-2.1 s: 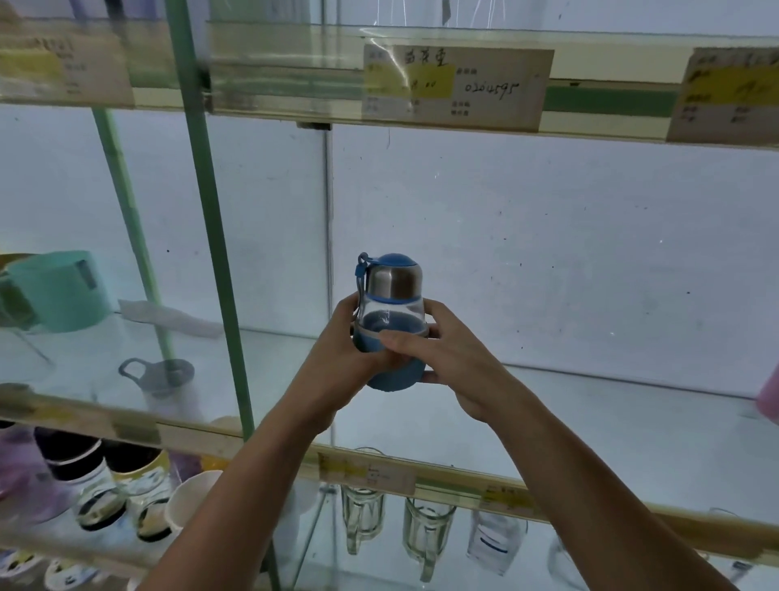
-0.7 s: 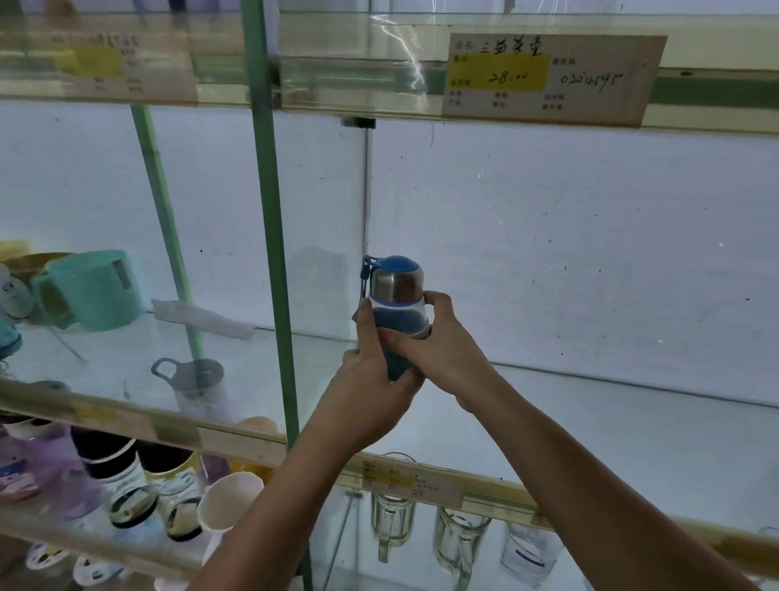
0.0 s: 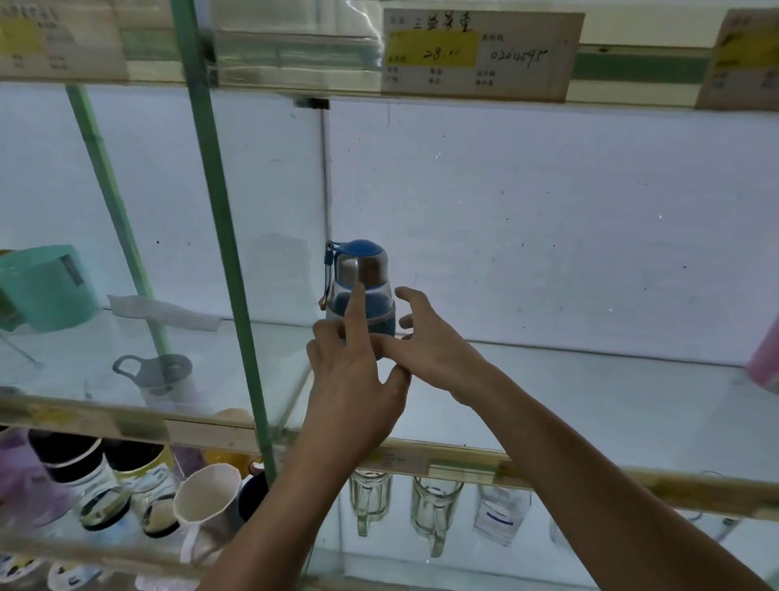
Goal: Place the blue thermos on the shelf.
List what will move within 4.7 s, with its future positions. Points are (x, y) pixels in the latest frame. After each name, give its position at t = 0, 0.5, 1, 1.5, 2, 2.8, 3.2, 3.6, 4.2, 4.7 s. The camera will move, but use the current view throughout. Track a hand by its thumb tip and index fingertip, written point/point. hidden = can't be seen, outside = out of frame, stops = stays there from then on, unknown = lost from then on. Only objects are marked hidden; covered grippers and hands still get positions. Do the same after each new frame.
blue thermos with steel cap: (362, 300) (353, 314) (353, 314) hidden hidden hidden hidden hidden hidden hidden
left hand: (410, 356)/(358, 280) (559, 353)/(523, 296) outside outside outside outside outside outside outside outside
right hand: (362, 333)/(394, 284) (530, 326)/(529, 303) outside outside outside outside outside outside outside outside

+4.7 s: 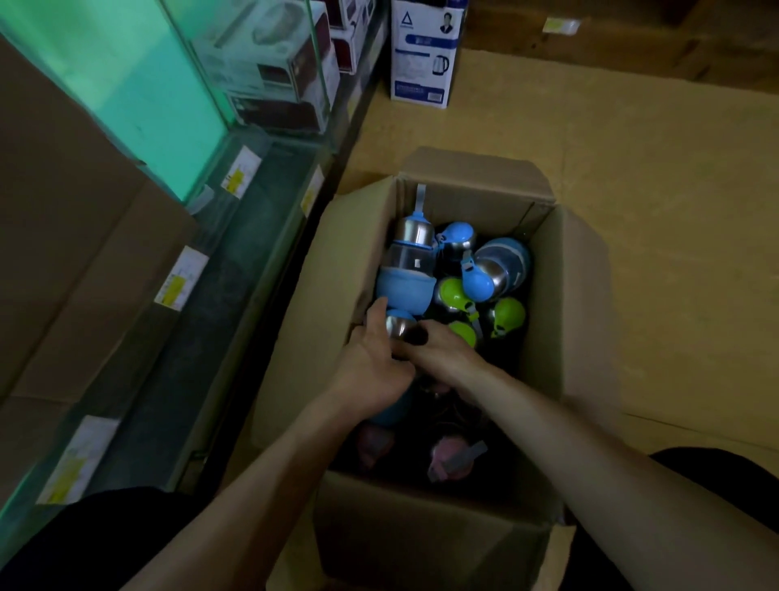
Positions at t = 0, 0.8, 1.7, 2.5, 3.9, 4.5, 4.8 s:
blue thermos with steel cap and white sticker: (394, 363) (393, 363) (421, 325) (432, 309) hidden hidden hidden
left hand: (412, 363)/(379, 294) (387, 326)/(384, 280) (383, 270)/(392, 287) (451, 315)/(428, 284) unknown
right hand: (384, 340)/(396, 350) (382, 346)/(406, 319) (431, 273)/(418, 287) (446, 296)/(428, 285) unknown

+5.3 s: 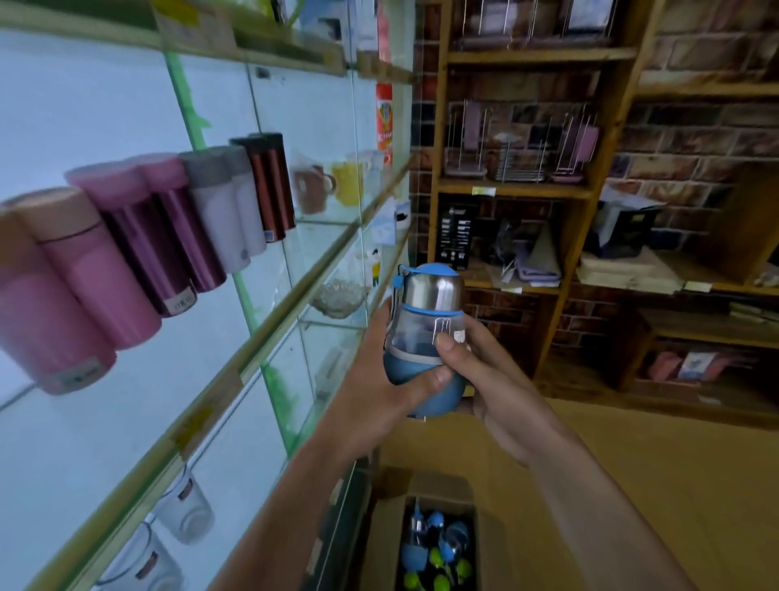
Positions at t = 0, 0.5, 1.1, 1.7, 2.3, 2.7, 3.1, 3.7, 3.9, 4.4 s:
blue thermos with steel cap and white sticker: (427, 340) (419, 275) (336, 256) (37, 379) hidden hidden hidden hidden hidden hidden
left hand: (445, 370)/(422, 301) (435, 308)/(421, 247) (352, 294)/(304, 225) (123, 400)/outside unknown
right hand: (437, 339)/(432, 310) (435, 271)/(420, 244) (351, 253)/(317, 227) (65, 361)/outside unknown

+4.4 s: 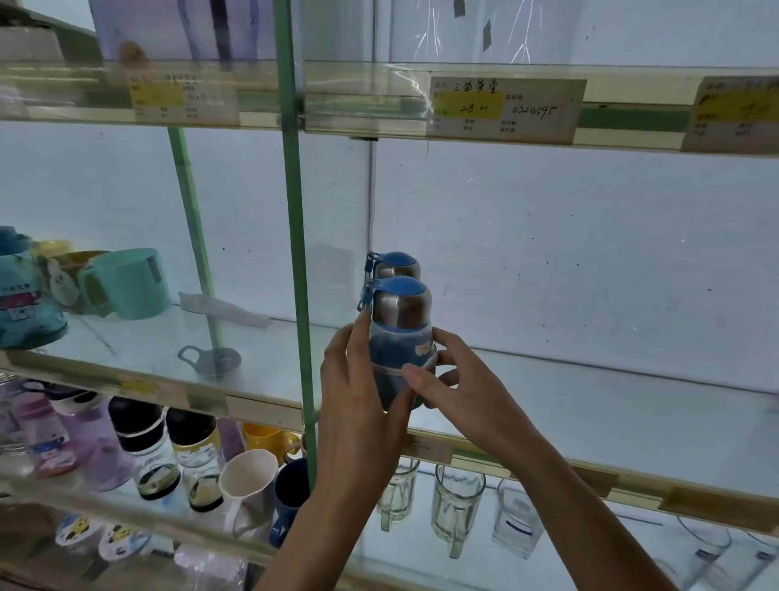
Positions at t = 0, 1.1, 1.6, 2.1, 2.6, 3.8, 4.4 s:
blue thermos with steel cap and white sticker: (402, 344) (380, 343) (375, 342) (383, 345) hidden hidden hidden
left hand: (417, 375)/(366, 309) (386, 398)/(352, 331) (406, 410)/(379, 339) (575, 416)/(556, 348) outside outside outside
right hand: (402, 364)/(423, 324) (387, 375)/(403, 325) (404, 374)/(419, 324) (581, 403)/(577, 366) outside outside outside

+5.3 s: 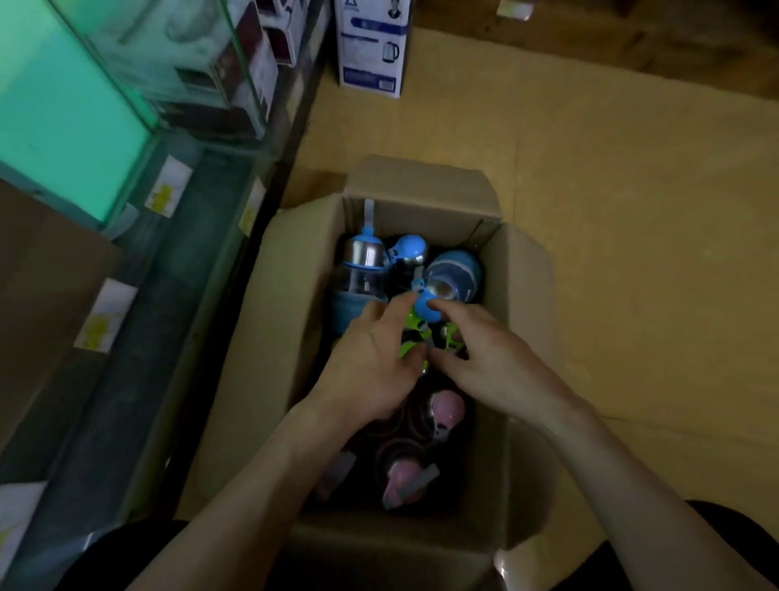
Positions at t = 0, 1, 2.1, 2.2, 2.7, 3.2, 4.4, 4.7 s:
blue thermos with steel cap: (448, 283) (443, 281) (442, 301) (436, 306) (437, 319) (420, 295) (463, 462) outside
left hand: (423, 343)/(420, 285) (400, 316)/(416, 261) (422, 272)/(428, 261) (420, 273)/(431, 270) (451, 321)/(445, 276) (429, 281)/(422, 268) (483, 458)/(456, 392) unknown
right hand: (425, 344)/(428, 292) (422, 321)/(427, 269) (436, 292)/(465, 237) (434, 286)/(466, 235) (438, 250)/(451, 252) (448, 281)/(420, 289) (499, 457)/(457, 438) unknown

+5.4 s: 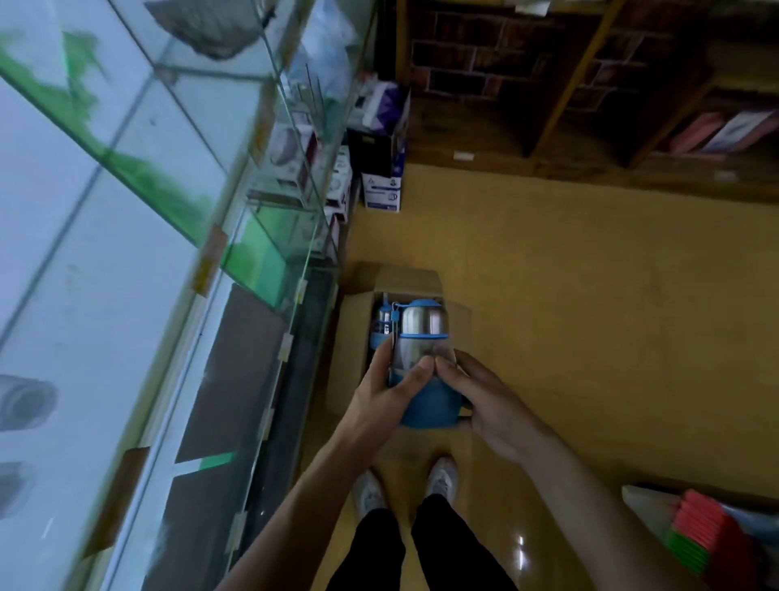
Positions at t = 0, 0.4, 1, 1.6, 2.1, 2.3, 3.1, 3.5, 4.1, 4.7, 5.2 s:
blue thermos with steel cap: (425, 363) (441, 297) outside hidden hidden hidden hidden hidden hidden hidden hidden
left hand: (434, 358)/(425, 333) (454, 294)/(439, 243) unknown
right hand: (438, 359)/(423, 350) (463, 293)/(442, 270) unknown

